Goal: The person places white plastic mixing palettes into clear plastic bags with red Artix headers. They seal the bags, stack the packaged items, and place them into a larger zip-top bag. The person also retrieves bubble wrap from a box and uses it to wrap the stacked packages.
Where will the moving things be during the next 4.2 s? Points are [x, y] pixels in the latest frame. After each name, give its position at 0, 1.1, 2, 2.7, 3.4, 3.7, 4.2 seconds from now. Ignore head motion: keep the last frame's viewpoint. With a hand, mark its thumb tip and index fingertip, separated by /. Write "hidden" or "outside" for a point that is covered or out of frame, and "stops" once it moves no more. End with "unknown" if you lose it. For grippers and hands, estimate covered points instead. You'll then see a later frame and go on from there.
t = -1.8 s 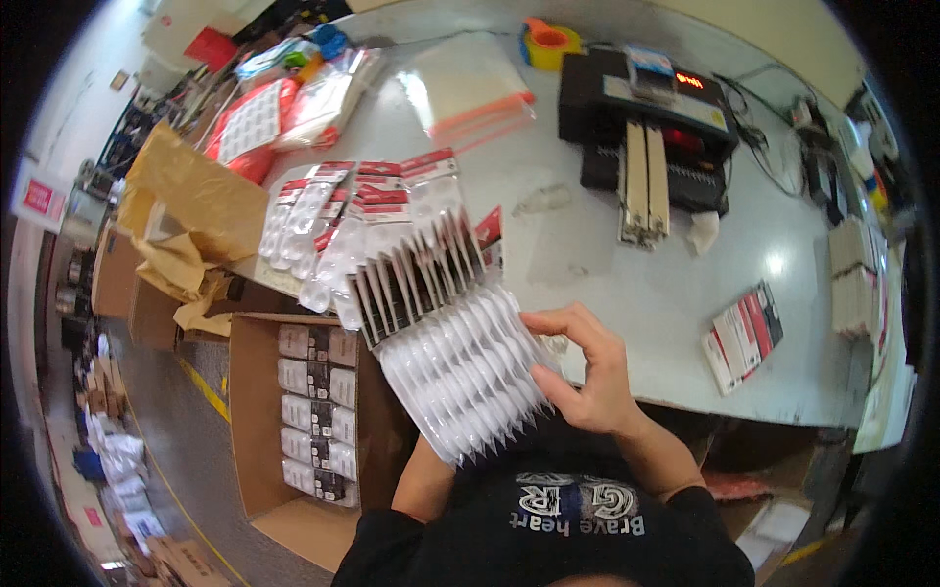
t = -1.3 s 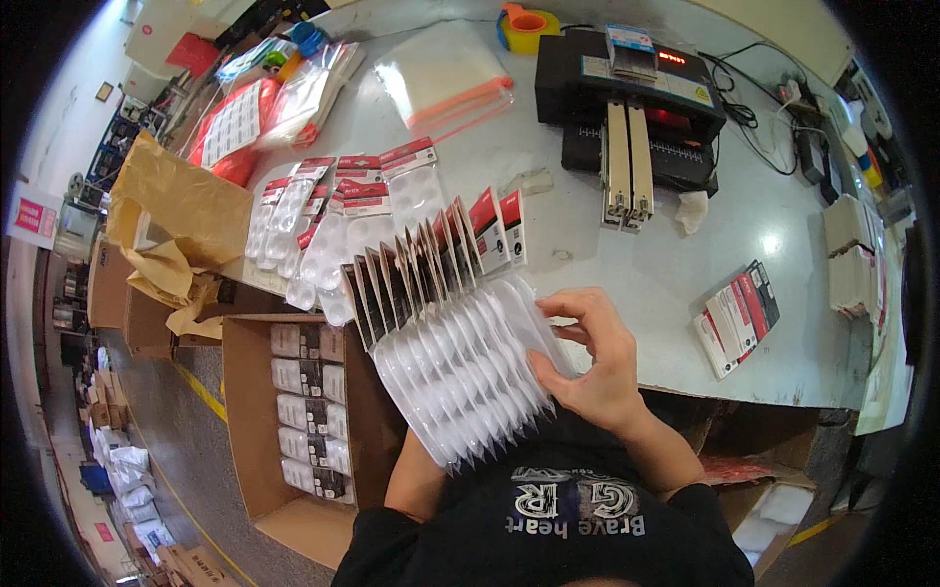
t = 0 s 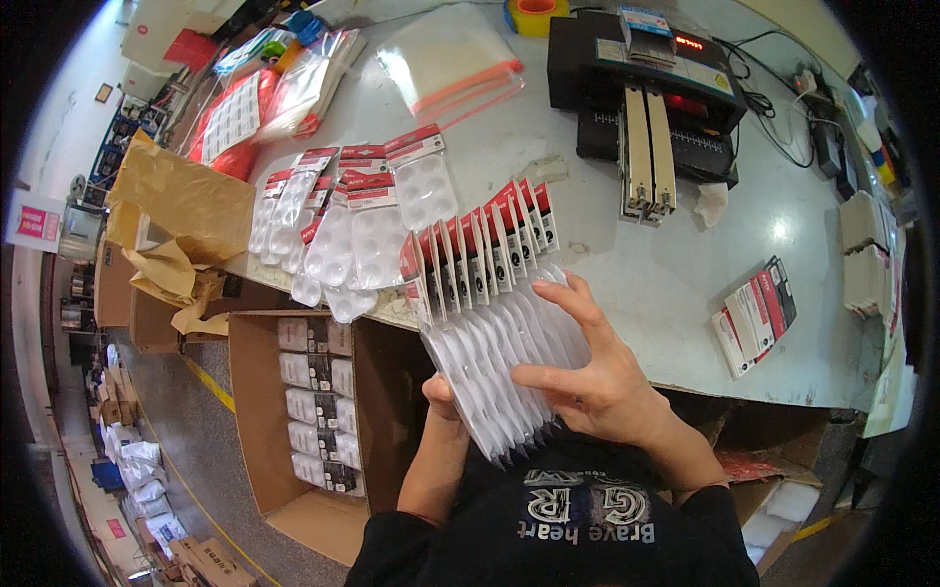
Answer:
stack of packaged white palettes with red headers: [492, 326] [515, 303] [362, 364] [412, 298] [378, 352] [424, 367] [528, 397]
single packaged white palette with red header: hidden [469, 294] [346, 188] [320, 258] stops
clear plastic bag with red adhesive strip: hidden hidden hidden [466, 94] [497, 182] [500, 229] [520, 242]
left hand: [448, 384]/[495, 312] [459, 372]/[494, 306] [414, 372]/[443, 319] [415, 360]/[436, 312] [411, 416]/[418, 353] unknown
right hand: [553, 390]/[523, 374] [522, 401]/[524, 359] [396, 228]/[403, 238] [486, 148]/[478, 117] [522, 194]/[522, 191] [519, 250]/[521, 249] [542, 303]/[540, 294]

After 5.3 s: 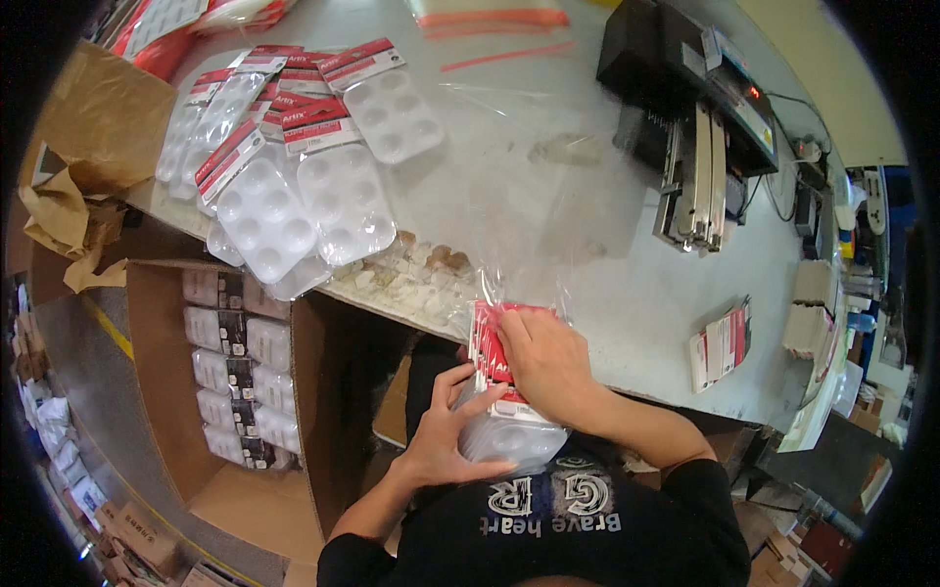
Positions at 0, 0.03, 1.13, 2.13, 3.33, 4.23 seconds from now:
stack of packaged white palettes with red headers: [514, 393] [512, 394] [463, 401] [483, 408] [692, 306] [661, 249]
clear plastic bag with red adhesive strip: [526, 264] [522, 263] [489, 321] [494, 348] [781, 290] [691, 207]
left hand: [512, 461]/[490, 369] [512, 460]/[494, 374] [468, 442]/[395, 357] [477, 445]/[431, 359] [647, 448]/[562, 294] [580, 367]/[532, 274]
right hand: [509, 340]/[513, 329] [504, 339]/[508, 328] [530, 415]/[539, 406] [501, 443]/[487, 386] [733, 403]/[716, 308] [617, 363]/[608, 272]

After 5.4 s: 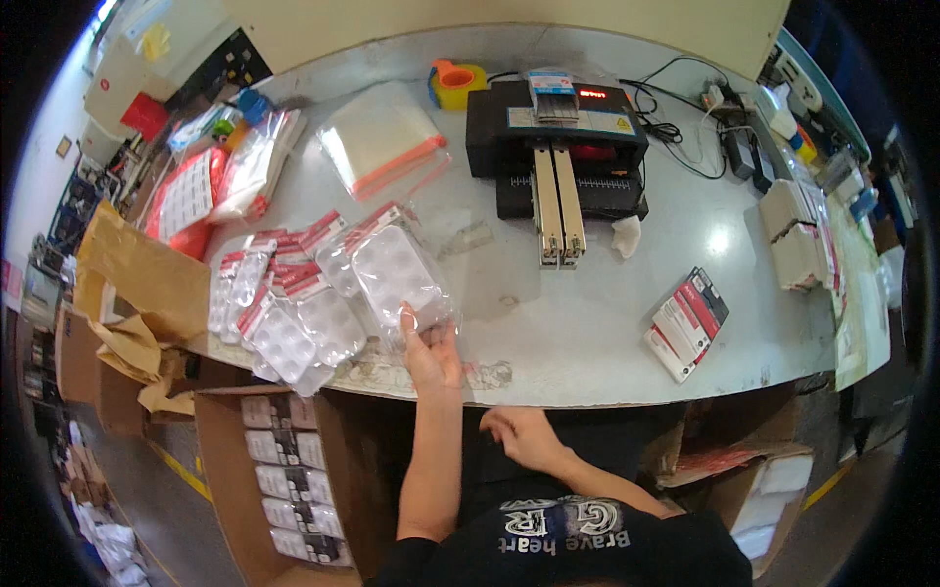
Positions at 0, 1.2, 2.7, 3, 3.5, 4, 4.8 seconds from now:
stack of packaged white palettes with red headers: [394, 274] [430, 326] [457, 314] [457, 314] [451, 449] [486, 455] [437, 348]
clear plastic bag with red adhesive strip: [397, 279] [431, 331] [466, 335] [466, 335] [459, 460] [486, 455] [433, 352]
left hand: [410, 310]/[417, 305] [463, 385]/[399, 373] [416, 419]/[426, 424] [449, 425]/[465, 427] [359, 503]/[358, 498] [421, 448]/[424, 453] [475, 357]/[443, 323]
right hand: [488, 423]/[484, 412] [452, 315]/[460, 262] [705, 440]/[711, 423] [643, 398]/[637, 392] [592, 468]/[584, 456] [540, 414]/[534, 422] [447, 434]/[435, 405]

